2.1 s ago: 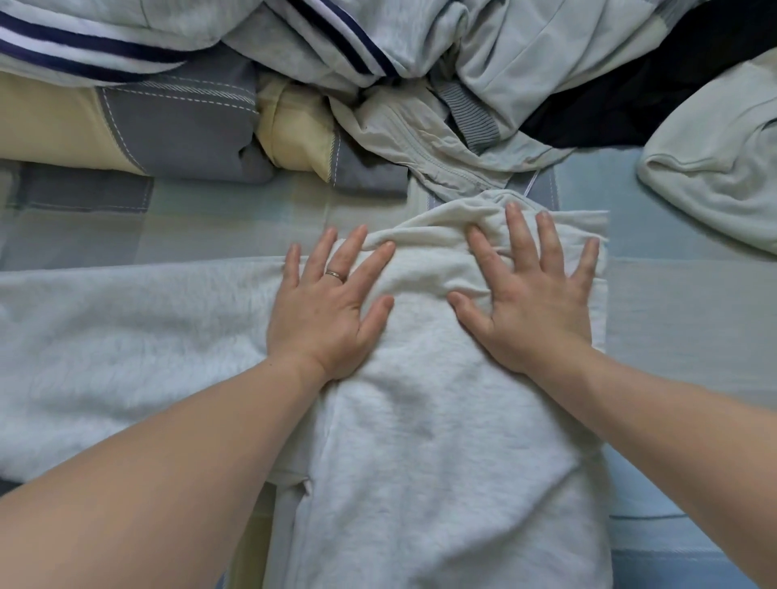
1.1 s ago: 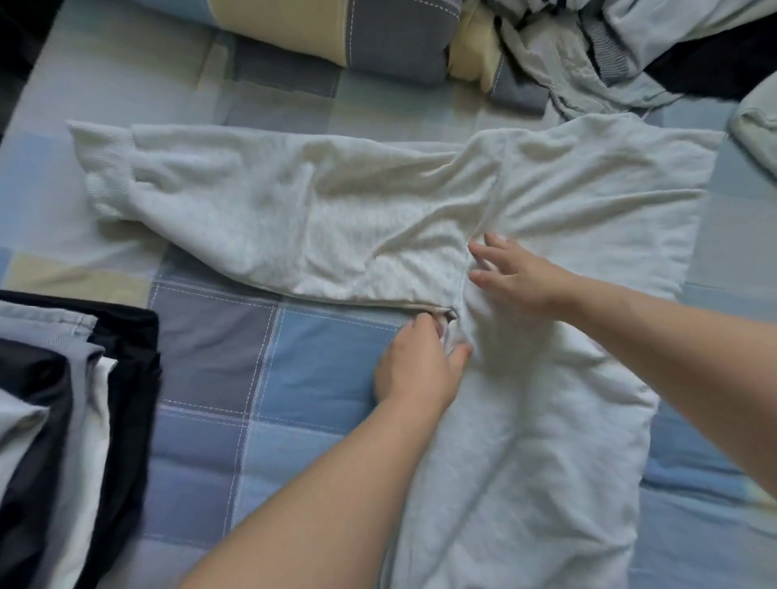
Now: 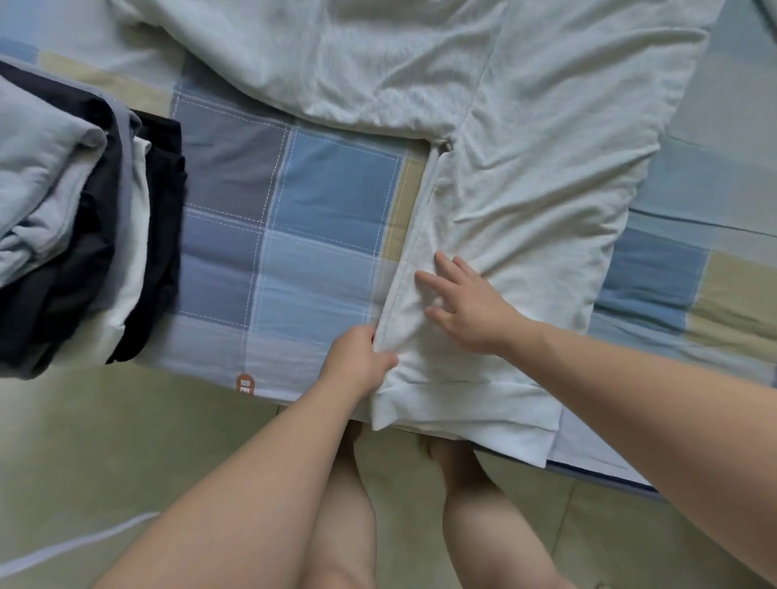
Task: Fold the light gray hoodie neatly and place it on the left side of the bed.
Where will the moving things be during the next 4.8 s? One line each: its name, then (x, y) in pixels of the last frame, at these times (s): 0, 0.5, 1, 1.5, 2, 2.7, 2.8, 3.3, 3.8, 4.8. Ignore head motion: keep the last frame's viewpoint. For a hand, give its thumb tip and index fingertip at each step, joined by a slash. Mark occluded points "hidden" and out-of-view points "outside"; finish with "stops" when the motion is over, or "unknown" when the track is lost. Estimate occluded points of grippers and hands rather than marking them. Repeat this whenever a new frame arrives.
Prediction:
light gray hoodie: (540, 170) (530, 165) (512, 99) (473, 45) outside outside (567, 43) (615, 114) (623, 160) (545, 186)
left hand: (396, 355)/(392, 341) (391, 379)/(367, 371) (291, 56)/(245, 26) outside outside outside outside (755, 89)/(725, 52) outside/(678, 40) (558, 106)/(556, 61)
right hand: (427, 306)/(418, 269) (425, 329)/(410, 296) (371, 102)/(363, 43) (307, 35)/outside outside outside outside outside outside (557, 138)/(582, 90)

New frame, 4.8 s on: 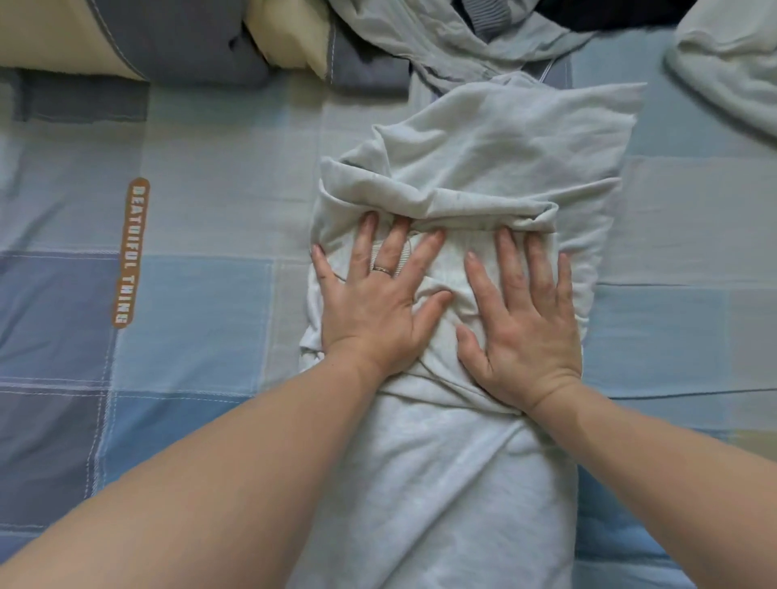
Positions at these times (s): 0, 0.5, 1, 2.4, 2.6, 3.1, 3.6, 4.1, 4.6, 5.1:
light gray hoodie: (455, 395) (445, 392) (452, 326) (428, 444) (436, 446) (435, 405) (435, 423) (444, 404) (453, 406) (417, 438)
left hand: (445, 288)/(431, 229) (365, 423)/(295, 362) outside outside outside (347, 390)/(349, 389) (426, 454)/(410, 389) (367, 527)/(277, 462) (355, 544)/(333, 507) outside
right hand: (460, 319)/(475, 254) (533, 498)/(589, 434) outside unknown

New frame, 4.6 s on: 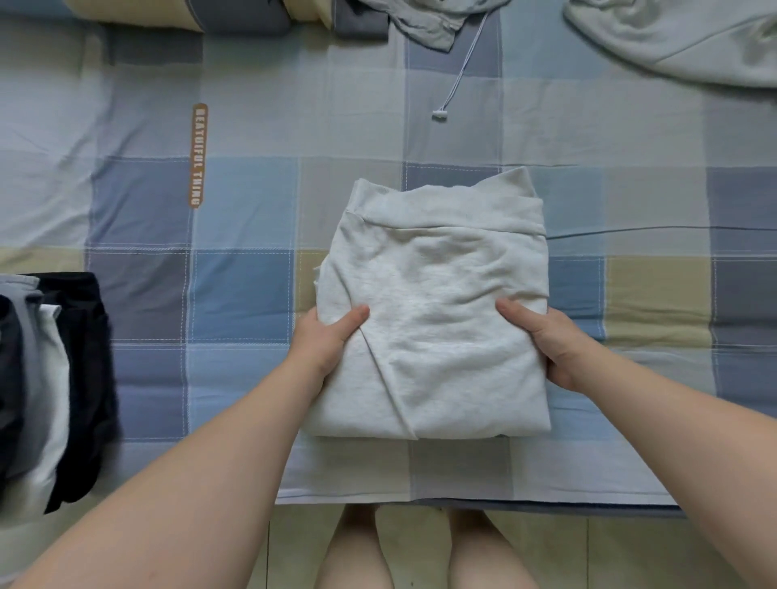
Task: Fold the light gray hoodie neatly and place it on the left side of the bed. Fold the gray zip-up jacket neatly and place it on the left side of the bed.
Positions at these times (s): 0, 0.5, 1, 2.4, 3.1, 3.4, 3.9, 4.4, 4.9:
light gray hoodie: (435, 313) (404, 330) (304, 176) (164, 194) (84, 192) stops
left hand: (369, 305)/(353, 304) (271, 351)/(256, 343) outside outside (246, 102)/(245, 75) (470, 34)/(430, 18) outside outside outside
right hand: (495, 305)/(491, 306) (436, 323)/(434, 309) (64, 66)/(182, 91) (38, 233)/(52, 199) (458, 157)/(449, 111) outside/(717, 57) outside outside outside

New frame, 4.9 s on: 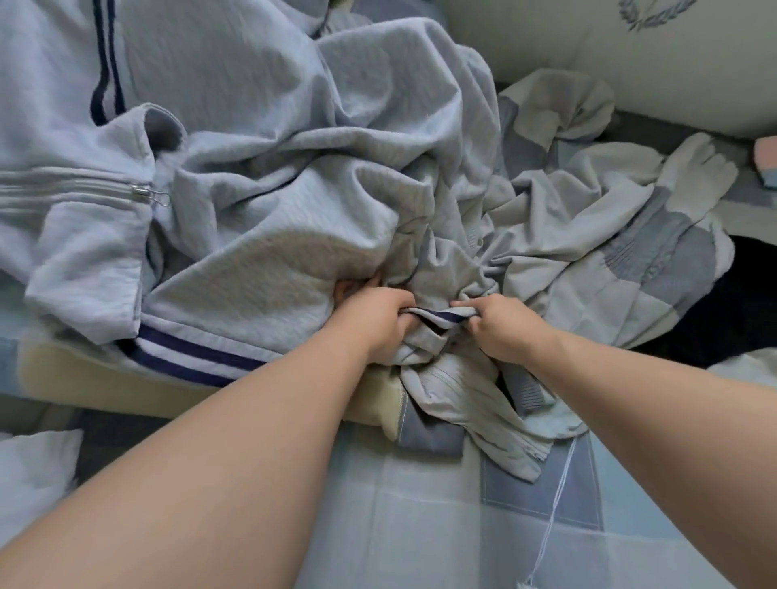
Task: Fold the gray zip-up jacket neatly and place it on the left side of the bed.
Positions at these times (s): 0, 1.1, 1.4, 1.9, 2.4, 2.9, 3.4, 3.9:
gray zip-up jacket with navy stripes: (261, 194) hidden outside hidden outside outside outside outside
left hand: (415, 307)/(410, 319) outside unknown

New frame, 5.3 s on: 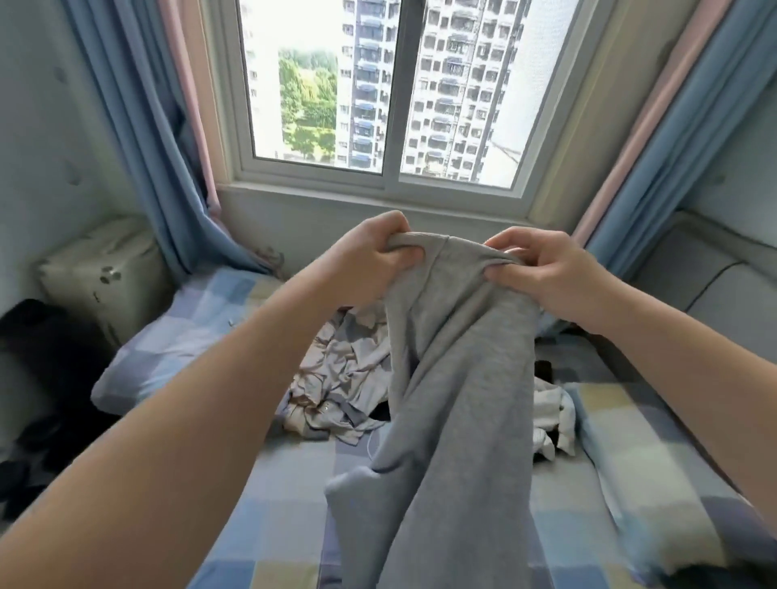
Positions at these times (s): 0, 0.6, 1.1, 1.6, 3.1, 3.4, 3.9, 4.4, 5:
gray zip-up jacket with navy stripes: (449, 413) (460, 350) (463, 346) (491, 436) (308, 578) (308, 555) (326, 580) outside outside
left hand: (417, 254)/(402, 253) outside/(609, 9) (446, 15)/(468, 15) (466, 310)/(469, 333) (309, 399)/(324, 403) (307, 398)/(308, 398) (332, 533)/(316, 557) (314, 384)/(334, 402) (304, 540)/(315, 514)
right hand: (481, 272)/(478, 262) (535, 195)/(546, 167) (572, 196)/(575, 216) (498, 220)/(501, 259) (370, 506)/(378, 505) (378, 448)/(375, 461) (418, 393)/(409, 396) (305, 505)/(318, 469) (386, 420)/(372, 431)

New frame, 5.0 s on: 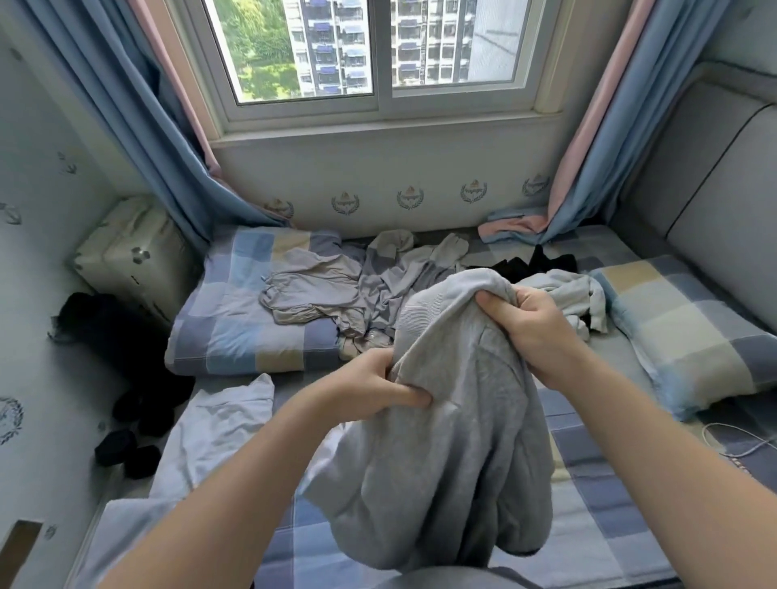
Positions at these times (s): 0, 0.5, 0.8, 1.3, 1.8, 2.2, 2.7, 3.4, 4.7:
gray zip-up jacket with navy stripes: (447, 431) (429, 406) (411, 380) (425, 406) (412, 412) (469, 434) (382, 409) (453, 384) (440, 388)
left hand: (429, 397)/(429, 381) (429, 271)/(419, 275) (399, 276)/(386, 251) (360, 273)/(371, 270) (411, 342)/(386, 296) (410, 361)/(389, 385) (394, 260)/(410, 282) (454, 385)/(420, 358) (374, 298)/(376, 319)
right hand: (477, 292)/(466, 304) (425, 386)/(433, 347) (457, 329)/(446, 330) (454, 350)/(456, 329) (460, 323)/(444, 329) (485, 291)/(472, 305) (387, 385)/(412, 330) (454, 280)/(446, 295) (518, 269)/(518, 279)

